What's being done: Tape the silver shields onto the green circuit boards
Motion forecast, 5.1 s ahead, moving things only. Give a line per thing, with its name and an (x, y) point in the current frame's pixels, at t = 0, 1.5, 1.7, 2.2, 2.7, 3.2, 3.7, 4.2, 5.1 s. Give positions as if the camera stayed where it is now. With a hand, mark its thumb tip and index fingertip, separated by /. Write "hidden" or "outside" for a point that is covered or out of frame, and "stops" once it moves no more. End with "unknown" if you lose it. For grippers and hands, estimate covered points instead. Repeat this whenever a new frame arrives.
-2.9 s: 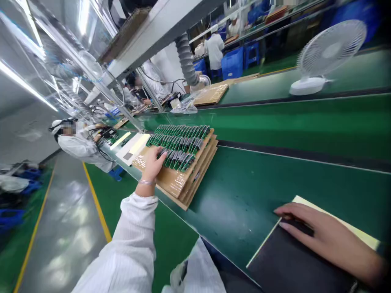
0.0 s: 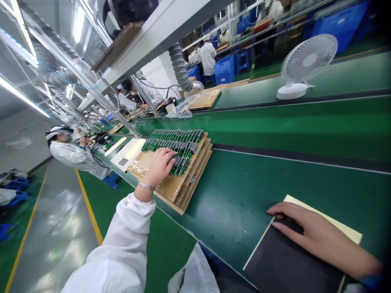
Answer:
black tape sheet on yellow backing: (294, 254) (294, 254) (294, 254) (294, 254) (294, 254) (294, 254) (295, 262) (283, 257) (264, 242)
left hand: (174, 158)/(178, 154) (170, 158)/(173, 155) (173, 160)/(176, 154) (173, 162)/(177, 156) (191, 164)/(179, 148) (155, 153)/(154, 150) (210, 209)/(223, 201) (269, 199)/(259, 199) (255, 193)/(250, 190)
right hand: (272, 221)/(267, 214) (273, 222)/(267, 215) (273, 221)/(267, 215) (273, 221)/(267, 215) (274, 221)/(268, 216) (272, 220)/(266, 215) (323, 223)/(328, 211) (297, 209)/(292, 194) (261, 195)/(259, 195)

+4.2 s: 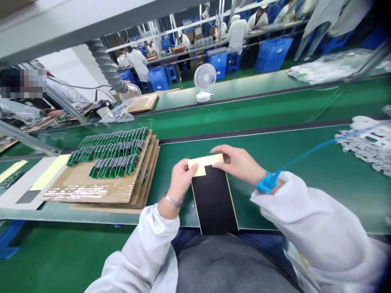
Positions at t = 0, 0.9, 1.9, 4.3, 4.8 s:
black tape sheet on yellow backing: (213, 194) (206, 195) (201, 174) (207, 185) (207, 185)
small bunch of shielded green circuit boards: hidden hidden hidden (74, 160) (62, 152)
left hand: (200, 164)/(196, 167) (194, 166)/(191, 166) (190, 159)/(189, 155) (68, 158)/(66, 161) unknown
right hand: (214, 164)/(211, 156) (198, 165)/(197, 167) (202, 161)/(202, 153) unknown

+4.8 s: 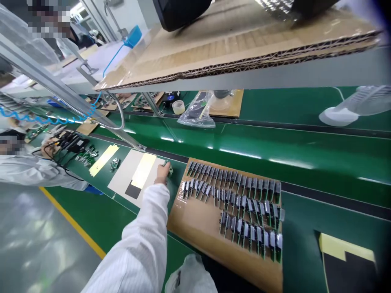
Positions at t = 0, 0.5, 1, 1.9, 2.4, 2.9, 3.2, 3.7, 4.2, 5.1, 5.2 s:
small bunch of shielded green circuit boards: (178, 183) (196, 202) (268, 290) (222, 237) (209, 221) (202, 219) (202, 225) (214, 266) (226, 277) (235, 287) (231, 284)

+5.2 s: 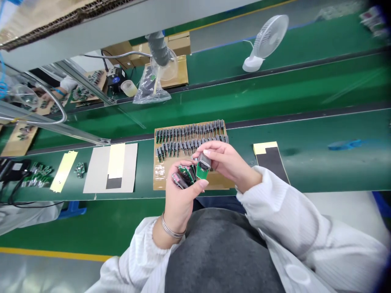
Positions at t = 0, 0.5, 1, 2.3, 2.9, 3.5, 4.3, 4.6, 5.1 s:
small bunch of shielded green circuit boards: (189, 173) (180, 181) (174, 182) (172, 179) (178, 189) (177, 178) (182, 167) stops
left hand: (209, 180)/(190, 167) (203, 183)/(183, 172) (169, 174)/(174, 173) (164, 170)/(176, 172) (173, 169)/(187, 174) (186, 176)/(184, 170) (186, 170)/(173, 160) (186, 169)/(175, 160) (188, 167)/(174, 160)
right hand: (202, 151)/(199, 152) (190, 155)/(189, 155) (191, 171)/(188, 171) (178, 185)/(174, 176) (185, 182)/(175, 184) (186, 180)/(177, 170) (207, 182)/(201, 181) (210, 183)/(205, 182) (212, 185)/(206, 184)

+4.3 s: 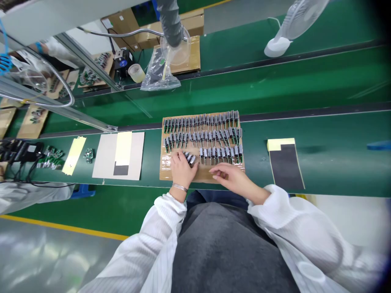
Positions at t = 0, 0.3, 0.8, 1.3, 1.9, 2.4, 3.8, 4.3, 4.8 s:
small bunch of shielded green circuit boards: (190, 159) (192, 157) (191, 157) (192, 156) (199, 155) (191, 157) (187, 162) hidden hidden
left hand: (194, 162)/(181, 151) (194, 161)/(182, 151) (196, 159)/(181, 151) (192, 160)/(183, 149) (201, 160)/(196, 150) (188, 156)/(184, 151) (149, 189)/(150, 188) unknown
right hand: (216, 176)/(210, 174) (220, 177)/(214, 176) (222, 179)/(215, 177) (225, 176)/(219, 176) (237, 164)/(232, 164) (239, 159)/(241, 150) unknown

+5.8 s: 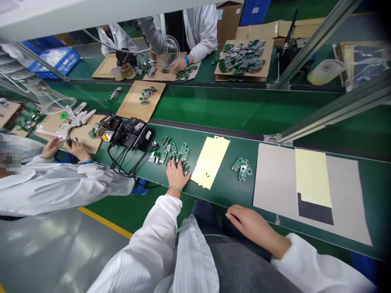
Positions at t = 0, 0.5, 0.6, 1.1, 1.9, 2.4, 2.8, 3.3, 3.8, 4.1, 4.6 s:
large bunch of shielded green circuit boards: (184, 167) (185, 169) (187, 169) (186, 170) (175, 179) (166, 173) (166, 173) (165, 173) (167, 171) (179, 174) (213, 175)
left hand: (188, 173)/(180, 162) (190, 174)/(183, 163) (190, 175)/(183, 162) (192, 174)/(183, 162) (175, 175)/(175, 174) (162, 168)/(165, 168) unknown
right hand: (227, 213)/(230, 223) (220, 205)/(221, 214) (217, 200)/(218, 208) (206, 187)/(207, 193) (188, 162)/(185, 156) (186, 160)/(185, 154) (179, 165)/(176, 159) (171, 166)/(170, 161) (168, 167)/(168, 163) (179, 169)/(179, 165) (213, 179)/(213, 169)

